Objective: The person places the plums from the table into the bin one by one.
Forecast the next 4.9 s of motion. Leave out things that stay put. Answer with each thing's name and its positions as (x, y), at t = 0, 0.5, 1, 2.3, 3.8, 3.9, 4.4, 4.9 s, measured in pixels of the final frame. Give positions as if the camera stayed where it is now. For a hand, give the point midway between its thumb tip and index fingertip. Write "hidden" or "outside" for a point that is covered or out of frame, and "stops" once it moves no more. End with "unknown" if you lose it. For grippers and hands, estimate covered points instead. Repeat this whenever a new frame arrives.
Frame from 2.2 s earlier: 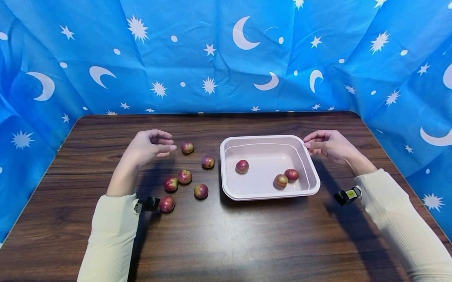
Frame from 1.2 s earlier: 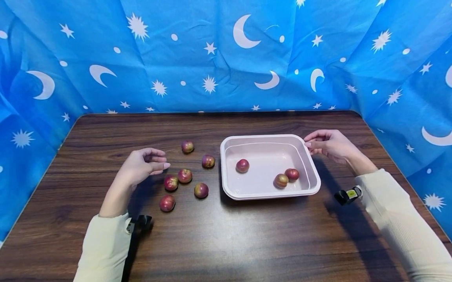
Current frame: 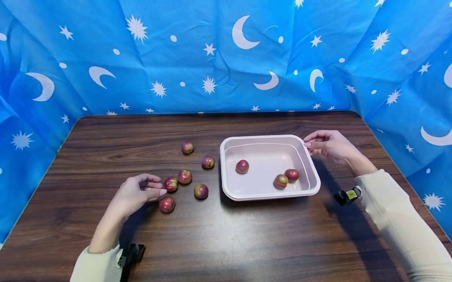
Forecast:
red plum: (167, 204) (167, 205) (167, 204) (157, 195) (177, 153) (178, 151) (184, 143) (192, 138)
left hand: (160, 186) (162, 195) (163, 196) (150, 187) (169, 143) (171, 142) (177, 134) (187, 129)

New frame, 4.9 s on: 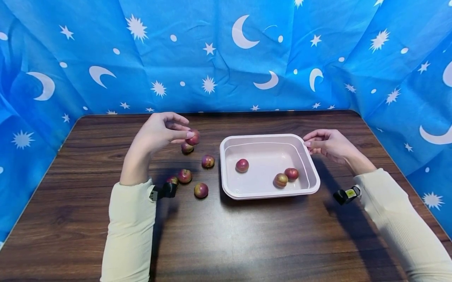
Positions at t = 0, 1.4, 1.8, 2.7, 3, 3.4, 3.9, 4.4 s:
red plum: (192, 137) (231, 142) (241, 190) stops
left hand: (187, 128) (227, 135) (223, 136) (211, 134) (206, 135) (198, 136) (187, 141) (178, 149)

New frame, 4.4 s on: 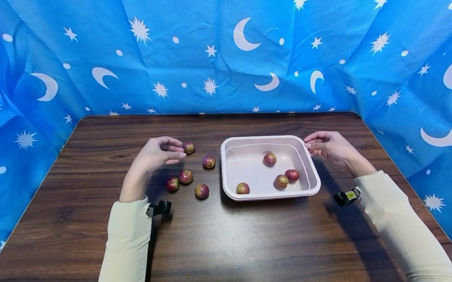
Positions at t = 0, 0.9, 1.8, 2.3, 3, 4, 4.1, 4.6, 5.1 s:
red and yellow plum: (172, 184) (172, 184) (172, 185) (172, 185) (171, 182) (171, 162) (173, 159) (179, 149) (190, 141)
left hand: (179, 150) (165, 166) (168, 175) (169, 177) (168, 174) (168, 155) (169, 153) (176, 142) (187, 133)

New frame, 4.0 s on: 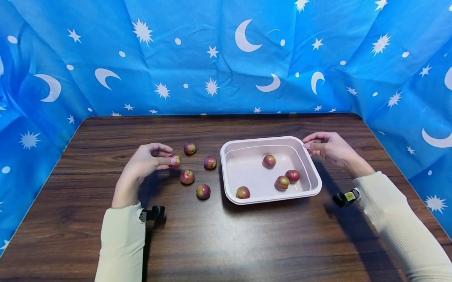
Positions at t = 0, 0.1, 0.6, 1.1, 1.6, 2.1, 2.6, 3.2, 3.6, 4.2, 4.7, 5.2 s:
red and yellow plum: (174, 161) (175, 159) (182, 148) (193, 141) (212, 138) (232, 144) (254, 161) stops
left hand: (170, 155) (171, 153) (178, 142) (189, 133) (208, 130) (229, 138) (226, 140) (215, 141) (204, 145) (192, 156) (187, 166) (185, 171)

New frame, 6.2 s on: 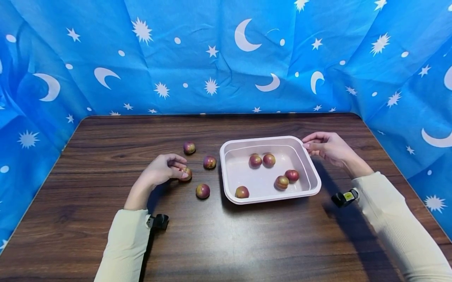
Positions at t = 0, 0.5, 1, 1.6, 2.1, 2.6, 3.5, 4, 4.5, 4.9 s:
red and yellow plum: (185, 174) (183, 167) (184, 160) (193, 149) (200, 145) (213, 144) (255, 190) stops
left hand: (183, 169) (181, 162) (182, 154) (190, 144) (199, 139) (212, 137) (230, 141) (223, 140) (213, 141) (200, 143)

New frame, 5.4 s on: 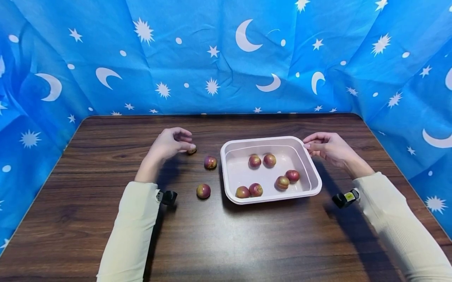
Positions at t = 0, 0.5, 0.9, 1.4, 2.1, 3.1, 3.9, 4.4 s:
purple and yellow plum: (191, 149) (191, 149) (191, 149) (191, 149) (189, 149) (191, 147) (198, 143) (209, 142)
left hand: (189, 141) (186, 139) (188, 143) (188, 144) (185, 144) (187, 143) (196, 139) (207, 138)

